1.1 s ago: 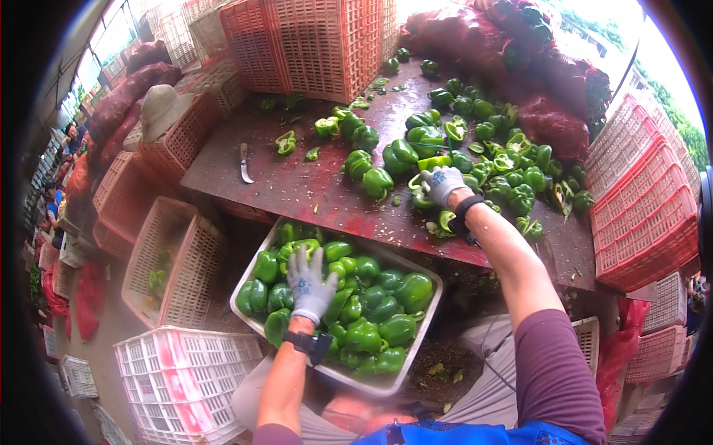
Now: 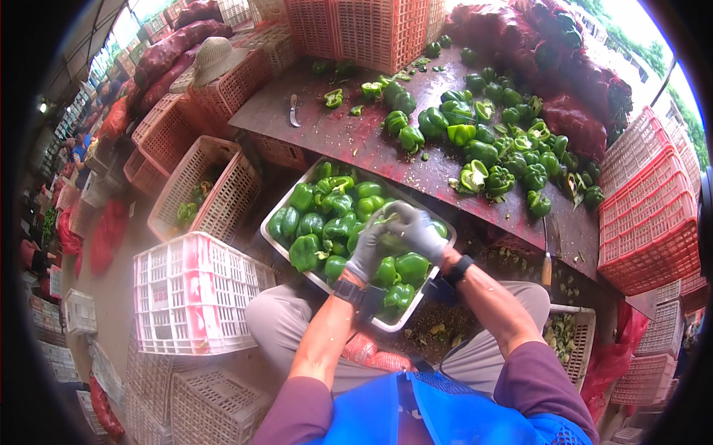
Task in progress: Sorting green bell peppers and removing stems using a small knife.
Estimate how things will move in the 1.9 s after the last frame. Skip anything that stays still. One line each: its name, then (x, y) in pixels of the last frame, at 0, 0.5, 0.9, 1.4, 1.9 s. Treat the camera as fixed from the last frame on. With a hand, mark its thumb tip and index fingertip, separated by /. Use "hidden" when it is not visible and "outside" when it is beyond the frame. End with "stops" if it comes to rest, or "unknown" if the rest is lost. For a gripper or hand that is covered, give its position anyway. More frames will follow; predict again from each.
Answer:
green bell pepper piece: (389, 228) (295, 206) (297, 211) (302, 196) (302, 196)
left hand: (384, 224)/(389, 208) (307, 221)/(288, 194) (327, 221)/(313, 200) (328, 224)/(315, 203) (347, 212)/(332, 196)
right hand: (390, 222)/(388, 215) (561, 255)/(562, 251) (567, 341)/(572, 335) (490, 196)/(478, 183) (467, 182)/(462, 170)

